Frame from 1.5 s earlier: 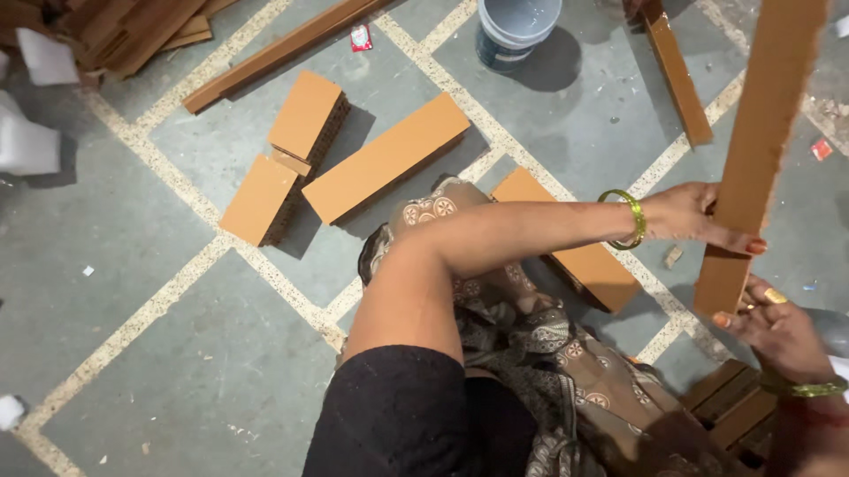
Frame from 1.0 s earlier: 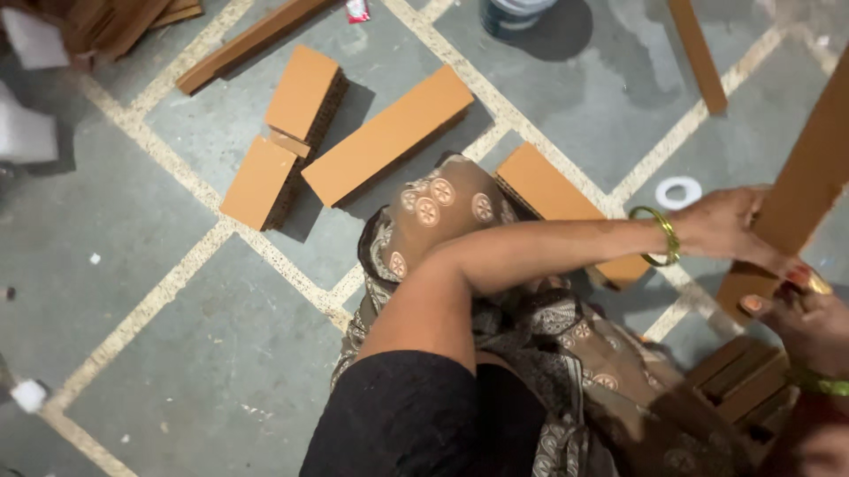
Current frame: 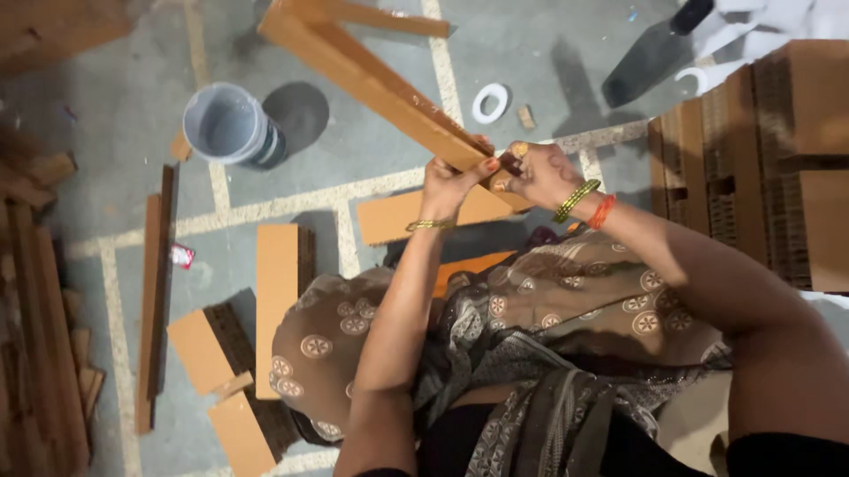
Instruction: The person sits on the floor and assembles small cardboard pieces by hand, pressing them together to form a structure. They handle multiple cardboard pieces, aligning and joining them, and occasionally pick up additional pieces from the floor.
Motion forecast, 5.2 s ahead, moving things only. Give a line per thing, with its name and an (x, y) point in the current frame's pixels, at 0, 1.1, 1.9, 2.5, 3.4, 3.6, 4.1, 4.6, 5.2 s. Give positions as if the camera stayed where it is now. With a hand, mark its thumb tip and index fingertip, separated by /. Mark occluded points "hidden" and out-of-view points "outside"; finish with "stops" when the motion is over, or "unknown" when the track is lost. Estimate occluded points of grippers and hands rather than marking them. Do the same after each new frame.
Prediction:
long folded brown cardboard edge strip: (391, 99) (423, 129) (440, 152) (460, 152) (466, 160) (460, 170) (452, 165) (452, 164) (424, 151)
left hand: (491, 161)/(479, 135) (475, 159)/(451, 122) (488, 164)/(472, 153) (484, 170)/(461, 139) (482, 177)/(459, 133) (470, 169)/(459, 158) (445, 170)/(419, 140) (494, 177)/(485, 155) (462, 179)/(433, 129)
right hand: (502, 185)/(510, 169) (491, 181)/(489, 144) (489, 182)/(475, 158) (480, 192)/(476, 140) (482, 189)/(478, 155) (485, 184)/(482, 165) (483, 205)/(468, 144) (488, 189)/(486, 167) (498, 204)/(484, 158)

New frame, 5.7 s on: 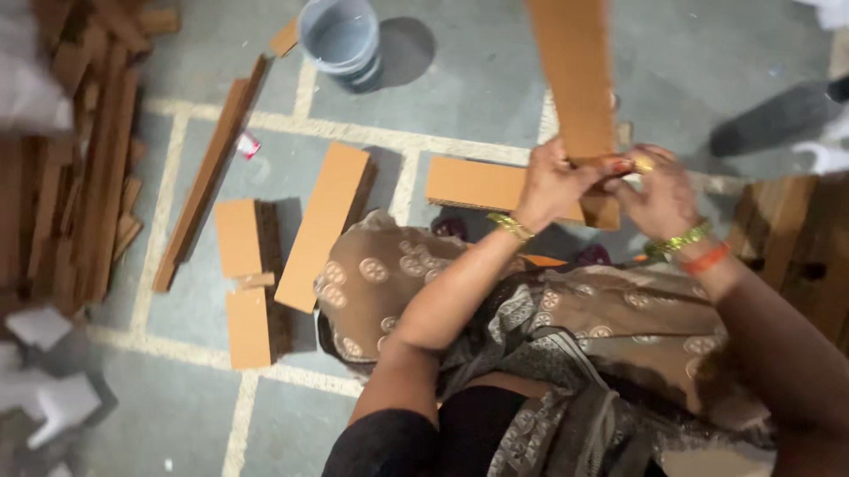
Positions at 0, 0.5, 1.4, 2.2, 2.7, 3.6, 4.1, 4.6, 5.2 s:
long folded brown cardboard edge strip: (578, 86) (585, 56) (467, 78) (496, 100) (512, 116) (546, 121) (513, 112) (445, 150) (516, 238)
left hand: (617, 162)/(610, 143) (620, 143)/(604, 83) (561, 137)/(556, 110) (585, 154)/(583, 130) (562, 139)/(553, 130) (422, 104)/(410, 91) (424, 113)/(421, 97) (430, 156)/(441, 147) (423, 218)/(430, 212)
right hand: (608, 183)/(616, 165) (638, 199)/(644, 171) (630, 188)/(639, 136) (604, 184)/(620, 146) (617, 209)/(619, 169) unknown

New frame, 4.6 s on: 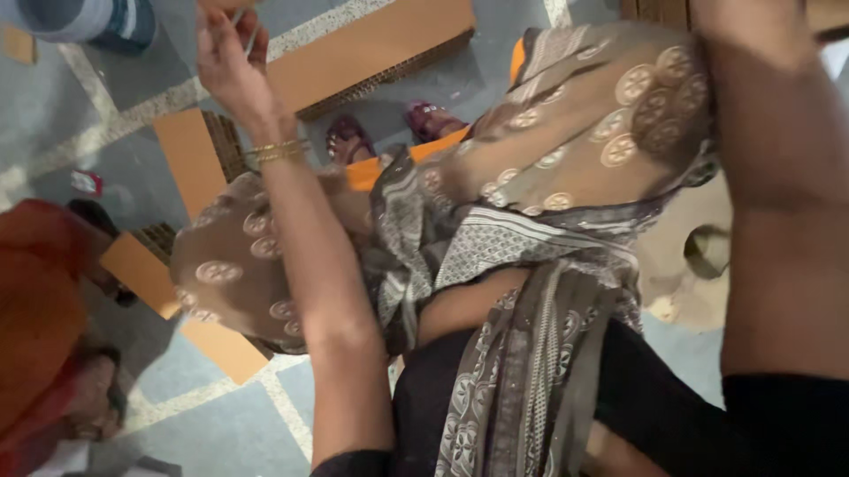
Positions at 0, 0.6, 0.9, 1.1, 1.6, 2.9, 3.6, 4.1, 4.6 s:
long folded brown cardboard edge strip: (228, 4) (412, 82) (399, 110) (403, 92) (398, 76) (392, 56) (390, 46) (389, 45) (389, 65)
left hand: (215, 23)/(223, 5) (311, 124)/(314, 114) (314, 161)/(308, 141) (319, 148)/(308, 131) (315, 139)/(299, 123) (317, 97)/(300, 22) (313, 76)/(305, 19) (314, 83)/(305, 11) (299, 101)/(271, 89)
right hand: (550, 12)/outside (521, 78)/(525, 28) (502, 93)/(506, 41) (500, 53)/(506, 24) (493, 52)/(487, 6) (470, 48)/outside (468, 38)/outside (468, 44)/outside (505, 43)/(512, 27)

